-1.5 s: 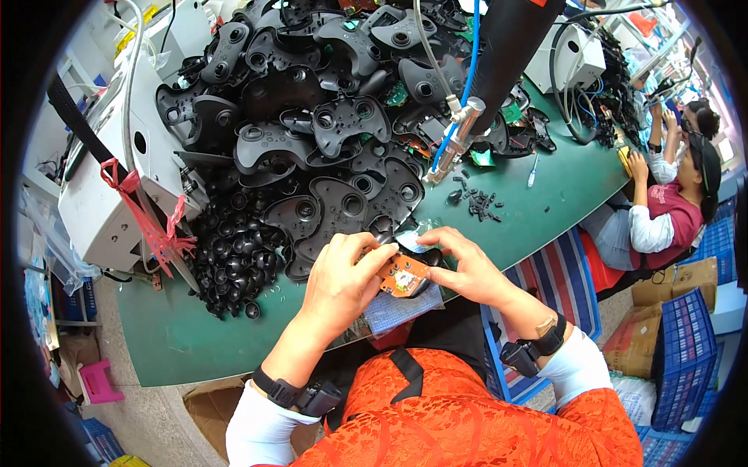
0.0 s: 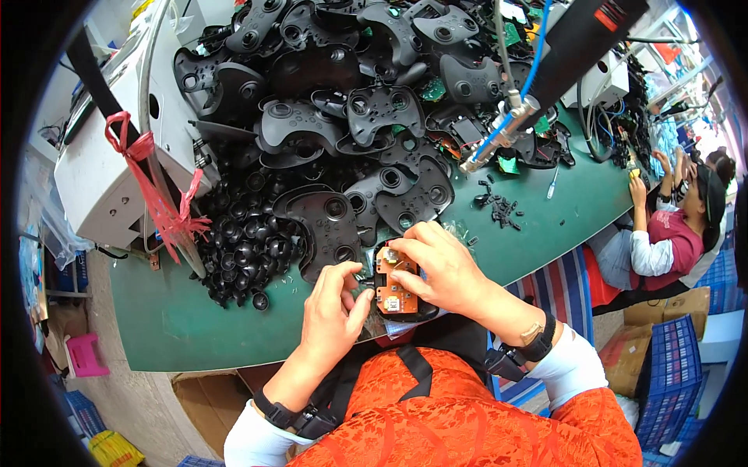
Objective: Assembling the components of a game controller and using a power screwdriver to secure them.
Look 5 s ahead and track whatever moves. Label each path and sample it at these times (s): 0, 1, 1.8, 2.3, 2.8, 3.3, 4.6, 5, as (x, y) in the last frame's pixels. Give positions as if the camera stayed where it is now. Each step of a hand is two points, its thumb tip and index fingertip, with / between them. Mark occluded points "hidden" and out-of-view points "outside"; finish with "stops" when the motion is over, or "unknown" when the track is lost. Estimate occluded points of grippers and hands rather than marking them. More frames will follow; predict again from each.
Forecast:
black controller back shell with orange circuit board: (399, 284) (422, 282) (420, 284) (421, 280) (417, 293) (405, 298) (411, 287) (416, 284)
left hand: (367, 292)/(358, 265) (390, 281)/(386, 271) (395, 280)/(392, 273) (401, 267)/(385, 254) (403, 286)/(393, 269) (382, 306)/(374, 281) (400, 292)/(392, 260) (407, 295)/(399, 263)
right hand: (400, 271)/(398, 248) (421, 269)/(419, 251) (421, 266)/(417, 246) (444, 322)/(454, 286) (441, 314)/(445, 303) (436, 309)/(451, 299) (430, 258)/(435, 252) (420, 290)/(422, 269)

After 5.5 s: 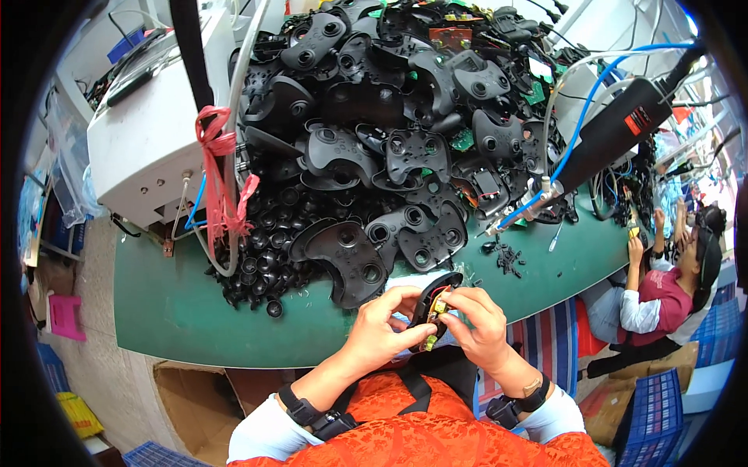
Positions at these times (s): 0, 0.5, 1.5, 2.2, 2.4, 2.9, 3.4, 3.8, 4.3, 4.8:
black controller back shell with orange circuit board: (435, 312) (436, 311) (426, 308) (419, 307) (417, 305) (414, 306) (413, 310) (418, 307) (422, 301) (410, 304)
left hand: (430, 329)/(423, 296) (436, 330)/(427, 293) (417, 304)/(413, 280) (405, 291)/(410, 273) (406, 291)/(408, 271) (402, 292)/(395, 269) (400, 294)/(396, 274) (402, 286)/(398, 271) (409, 281)/(403, 271) (399, 293)/(388, 269)
right hand: (443, 316)/(445, 296) (446, 315)/(450, 293) (453, 305)/(459, 279) (446, 344)/(451, 318) (442, 353)/(444, 330) (439, 345)/(449, 335) (437, 339)/(435, 324) (441, 333)/(441, 322) (450, 320)/(447, 312) (437, 339)/(439, 325)

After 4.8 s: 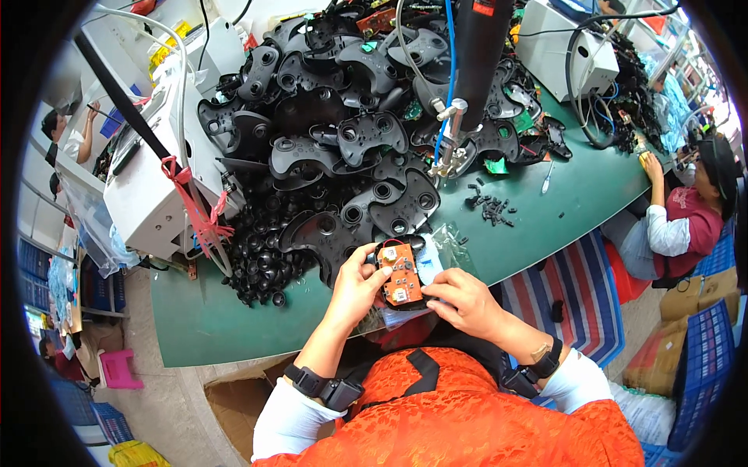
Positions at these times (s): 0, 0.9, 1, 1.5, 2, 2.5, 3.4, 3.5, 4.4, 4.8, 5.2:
left hand: (389, 267)/(377, 248) (383, 288)/(380, 267) (383, 293)/(381, 271) (400, 290)/(404, 270) (396, 258)/(399, 244) (400, 262)/(399, 243) (407, 284)/(410, 264) (407, 283)/(410, 264) (401, 286)/(401, 271) (408, 280)/(405, 270) (410, 278)/(406, 269)
right hand: (432, 305)/(430, 290) (467, 247)/(470, 241) (466, 249)/(468, 243) (450, 267)/(453, 263) (451, 261)/(456, 257) (452, 256)/(457, 253) (456, 257)/(461, 251) (455, 257)/(461, 251) (429, 272)/(430, 274) stops

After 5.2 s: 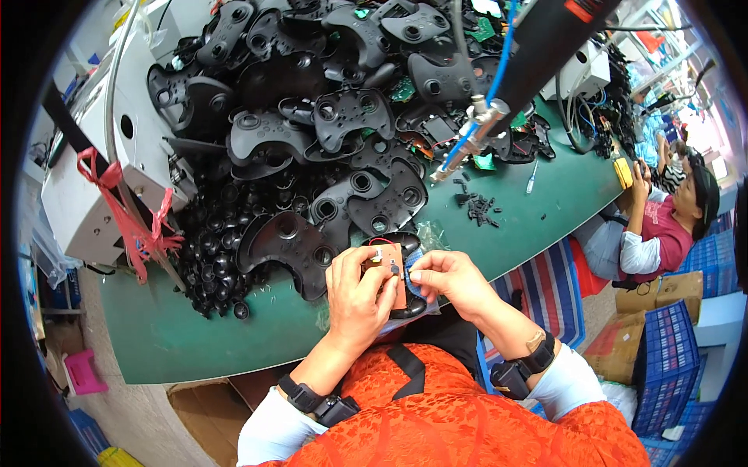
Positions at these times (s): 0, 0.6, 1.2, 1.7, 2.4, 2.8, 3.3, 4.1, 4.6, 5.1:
left hand: (390, 282)/(388, 273) (400, 278)/(394, 271) (401, 278)/(393, 273) (400, 278)/(392, 272) (402, 279)/(392, 267) (381, 304)/(370, 279) (380, 299)/(377, 268) (381, 303)/(389, 276) (375, 304)/(386, 277) (362, 294)/(362, 264)
right hand: (411, 274)/(410, 277) (418, 269)/(417, 271) (417, 270)/(419, 269) (415, 271)/(418, 272) (422, 258)/(427, 249) (405, 256)/(394, 234) (405, 272)/(409, 260) (380, 252)/(381, 242) (425, 258)/(430, 248) (438, 264)/(442, 239)

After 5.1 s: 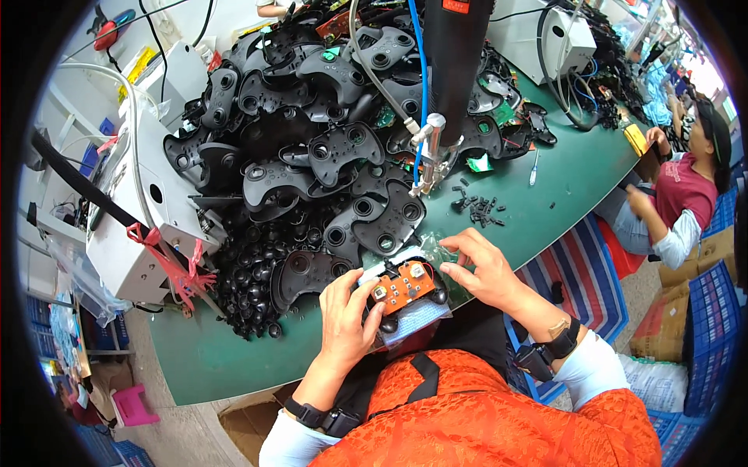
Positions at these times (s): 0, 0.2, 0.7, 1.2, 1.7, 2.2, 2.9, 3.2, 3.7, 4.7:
black controller front shell: (392, 219) (392, 219) (392, 219) (374, 220) (377, 226) (402, 305) (412, 292) (413, 292) (418, 295) (477, 196)
left hand: (380, 306)/(373, 279) (379, 296)/(377, 272) (356, 309)/(349, 295) (328, 303)/(323, 293) (336, 271)/(327, 238) (387, 313)/(377, 309) (369, 305)/(364, 286) (377, 304)/(373, 286) (383, 305)/(375, 284) (292, 304)/(286, 296)
right hand: (445, 270)/(445, 246) (451, 269)/(452, 249) (482, 244)/(482, 233) (394, 233)/(390, 226) (375, 271)/(375, 260) (434, 323)/(410, 262) (436, 301)/(415, 252) (433, 303)/(414, 252) (436, 304)/(416, 254) (354, 247)/(342, 235)

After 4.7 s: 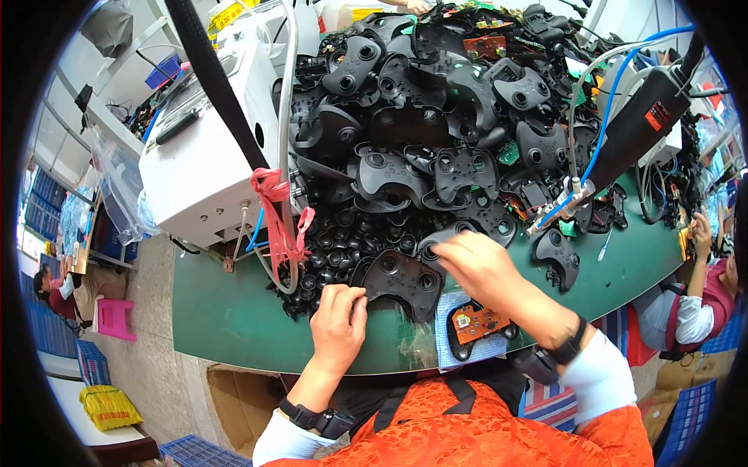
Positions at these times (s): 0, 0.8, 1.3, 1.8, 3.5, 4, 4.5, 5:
black thumbstick cap: hidden hidden (425, 303) (476, 319) hidden hidden hidden hidden
left hand: (361, 299)/(362, 291) (382, 244)/(377, 228) (423, 311)/(430, 294) (477, 328)/(479, 291) unknown
right hand: (448, 267)/(443, 252) (404, 232)/(406, 228) (465, 259)/(462, 246) (485, 333)/(489, 316) (500, 318)/(493, 308) (501, 313)/(497, 300) (500, 315)/(500, 304) (484, 314)/(488, 304)

